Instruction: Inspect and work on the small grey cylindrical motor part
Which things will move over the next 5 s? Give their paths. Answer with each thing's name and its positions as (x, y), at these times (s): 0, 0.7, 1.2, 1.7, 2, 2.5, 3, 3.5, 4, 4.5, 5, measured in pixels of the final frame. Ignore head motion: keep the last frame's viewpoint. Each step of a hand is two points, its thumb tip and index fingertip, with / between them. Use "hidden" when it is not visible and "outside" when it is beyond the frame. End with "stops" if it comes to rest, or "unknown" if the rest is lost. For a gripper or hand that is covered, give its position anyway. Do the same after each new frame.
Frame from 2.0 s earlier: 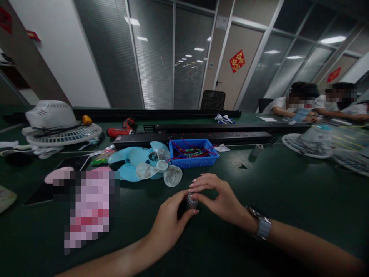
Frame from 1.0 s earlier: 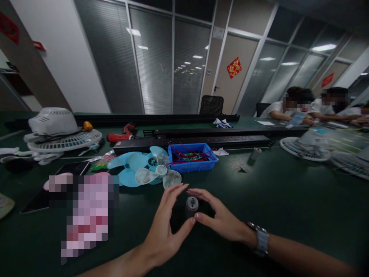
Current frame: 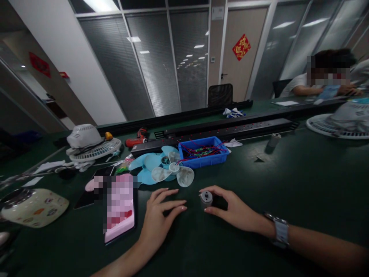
left hand: (183, 205)/(187, 200) (208, 194)/(213, 192) (206, 202)/(203, 197) (200, 188)/(193, 180) (184, 213)/(180, 202) (212, 195)/(206, 185) (206, 202)/(196, 191) (201, 190)/(193, 184) (187, 197)/(181, 193) (206, 196)/(200, 189) (207, 201)/(202, 184)

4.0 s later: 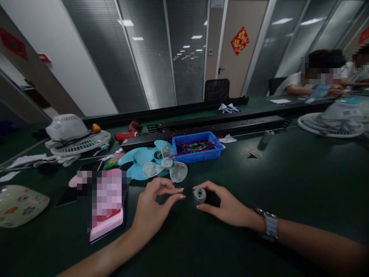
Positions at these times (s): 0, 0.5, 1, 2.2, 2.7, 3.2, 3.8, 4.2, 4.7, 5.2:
left hand: (179, 193)/(173, 189) (199, 192)/(192, 185) (200, 197)/(195, 180) (196, 193)/(188, 182) (202, 191)/(195, 183) (203, 198)/(200, 182) (198, 189)/(191, 179) (178, 210)/(171, 203) (204, 193)/(197, 188) (202, 196)/(198, 191)

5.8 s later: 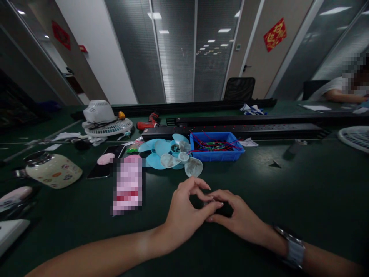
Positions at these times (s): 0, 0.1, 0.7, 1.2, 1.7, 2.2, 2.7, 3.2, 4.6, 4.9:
small grey cylindrical motor: (210, 205) (209, 207) (207, 211) (206, 211) (202, 207) stops
left hand: (218, 204)/(208, 191) (217, 208)/(206, 194) (215, 229)/(205, 191) (214, 228)/(207, 195) (206, 217)/(205, 193) (207, 217)/(209, 197) (207, 217)/(210, 196) (206, 217)/(210, 199) (205, 216)/(208, 196) (205, 215)/(208, 200)
right hand: (207, 220)/(203, 200) (204, 222)/(203, 204) (218, 214)/(211, 196) (208, 211)/(205, 209) (231, 213)/(227, 209) (215, 203)/(212, 200) (208, 202)/(206, 205) (206, 204)/(203, 207) (209, 204)/(209, 197) (208, 210)/(202, 199)

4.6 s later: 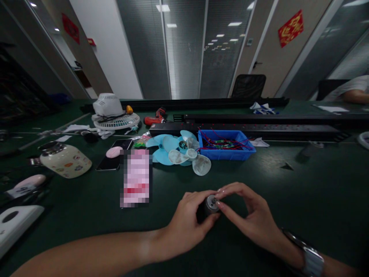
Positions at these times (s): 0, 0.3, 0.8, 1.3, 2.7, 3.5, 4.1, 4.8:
left hand: (214, 215)/(218, 195) (214, 215)/(218, 199) (214, 216)/(218, 198) (214, 215)/(218, 196) (216, 203)/(223, 201) (199, 204)/(205, 202) (212, 198)/(220, 197) (220, 203)/(225, 202)
right hand: (220, 204)/(221, 197) (219, 209)/(213, 198) (219, 212)/(212, 193) (221, 207)/(222, 202) (211, 216)/(208, 203) (212, 217)/(210, 201) (212, 217)/(211, 203) (211, 217)/(212, 207)

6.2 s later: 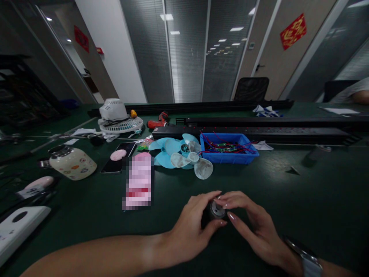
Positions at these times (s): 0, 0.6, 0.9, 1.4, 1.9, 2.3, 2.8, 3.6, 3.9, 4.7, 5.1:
left hand: (221, 222)/(221, 193) (222, 220)/(221, 207) (223, 221)/(223, 203) (222, 221)/(221, 203) (222, 221)/(221, 197) (219, 219)/(219, 201) (222, 221)/(219, 195) stops
right hand: (230, 214)/(224, 209) (227, 222)/(216, 206) (229, 219)/(225, 216) (227, 222)/(218, 205) (230, 216)/(228, 214) (227, 222)/(216, 205) (230, 219)/(227, 215) (229, 223)/(221, 217) (231, 221)/(226, 217) (230, 223)/(223, 219) (233, 223)/(229, 221)

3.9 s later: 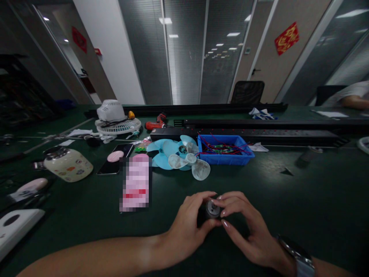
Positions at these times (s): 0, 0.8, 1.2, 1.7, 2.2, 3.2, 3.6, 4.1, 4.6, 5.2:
left hand: (218, 222)/(215, 196) (215, 221)/(214, 196) (216, 221)/(215, 197) (214, 220)/(215, 198) (217, 223)/(216, 199) (213, 213)/(208, 194) (218, 223)/(216, 202) stops
right hand: (227, 221)/(223, 217) (227, 223)/(219, 219) (230, 223)/(225, 221) (223, 222)/(211, 208) (217, 206)/(218, 207) (224, 192)/(225, 192) (220, 209)/(221, 213) (220, 210)/(216, 213) (218, 209)/(224, 209) (222, 209)/(222, 211)

